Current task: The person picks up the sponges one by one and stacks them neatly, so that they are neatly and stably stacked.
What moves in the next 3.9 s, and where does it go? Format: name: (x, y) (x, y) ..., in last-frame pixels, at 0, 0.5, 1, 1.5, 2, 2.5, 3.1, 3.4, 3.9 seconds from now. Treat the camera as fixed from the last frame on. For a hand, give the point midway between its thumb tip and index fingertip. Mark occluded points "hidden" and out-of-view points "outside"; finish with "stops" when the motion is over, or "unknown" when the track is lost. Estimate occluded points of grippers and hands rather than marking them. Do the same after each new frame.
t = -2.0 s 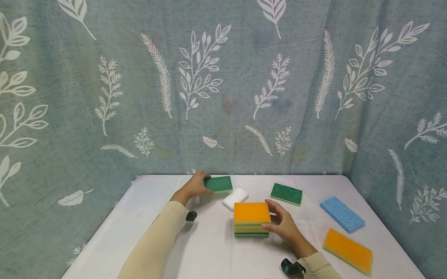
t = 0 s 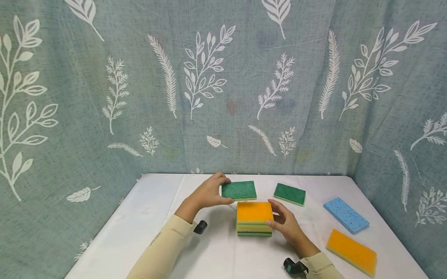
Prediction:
green-topped sponge: (239, 191) (245, 195) (251, 199) (255, 203) (256, 207) stops
left hand: (224, 192) (230, 196) (236, 200) (239, 204) stops

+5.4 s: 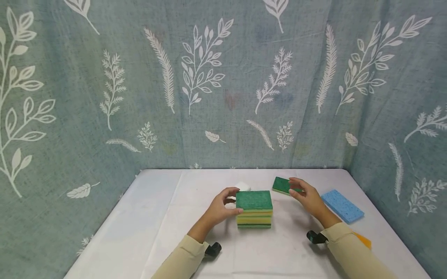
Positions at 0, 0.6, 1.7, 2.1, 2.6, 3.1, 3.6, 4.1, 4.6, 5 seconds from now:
green-topped sponge: (287, 187) (287, 187) (287, 187) (287, 188) (289, 187) (288, 186) (284, 182) (278, 186) (272, 192) (264, 196)
right hand: (280, 183) (284, 182) (282, 189) (282, 189) (283, 188) (283, 186) (279, 183) (273, 187) (267, 193) (260, 196)

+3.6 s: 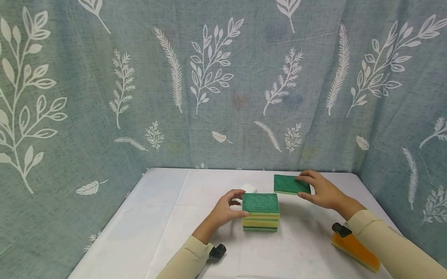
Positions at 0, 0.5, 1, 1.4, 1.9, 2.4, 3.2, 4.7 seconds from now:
green-topped sponge: (292, 185) (286, 189) (279, 195) (272, 198) (265, 200) (262, 199) stops
right hand: (287, 186) (281, 190) (275, 196) (268, 199) (261, 200) (258, 200) (258, 202) (285, 210)

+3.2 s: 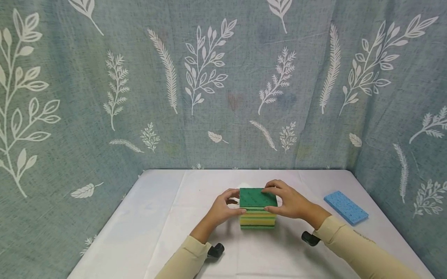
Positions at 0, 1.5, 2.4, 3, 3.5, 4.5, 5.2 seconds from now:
orange-topped sponge: (345, 244) (345, 244) (345, 244) (345, 244) (345, 241) (334, 228) (317, 214)
right hand: (254, 200) (281, 207) (309, 215) (323, 232) (328, 241) (318, 228) (301, 215)

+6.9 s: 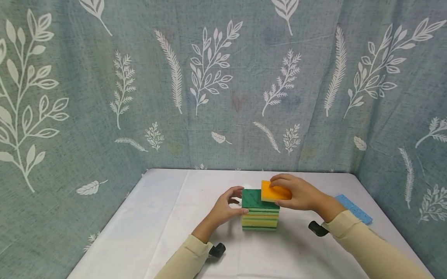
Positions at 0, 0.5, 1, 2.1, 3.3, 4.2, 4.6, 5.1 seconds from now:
orange-topped sponge: (279, 192) (271, 191) (264, 194) stops
right hand: (263, 194) (256, 194) (249, 196) (244, 198) (268, 196) (310, 204) (323, 206) (334, 208)

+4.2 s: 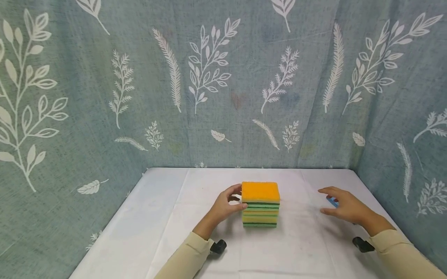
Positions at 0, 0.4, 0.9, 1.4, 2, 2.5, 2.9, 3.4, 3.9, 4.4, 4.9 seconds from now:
blue sponge: (333, 201) (333, 201) (333, 201) (346, 205) (346, 206) (340, 201) (333, 196) (320, 190) (310, 184) (304, 175) (290, 173)
right hand: (309, 200) (322, 202) (334, 204) (339, 207) (341, 208) (335, 203) (327, 199) (315, 193) (305, 187) (298, 180) (284, 179)

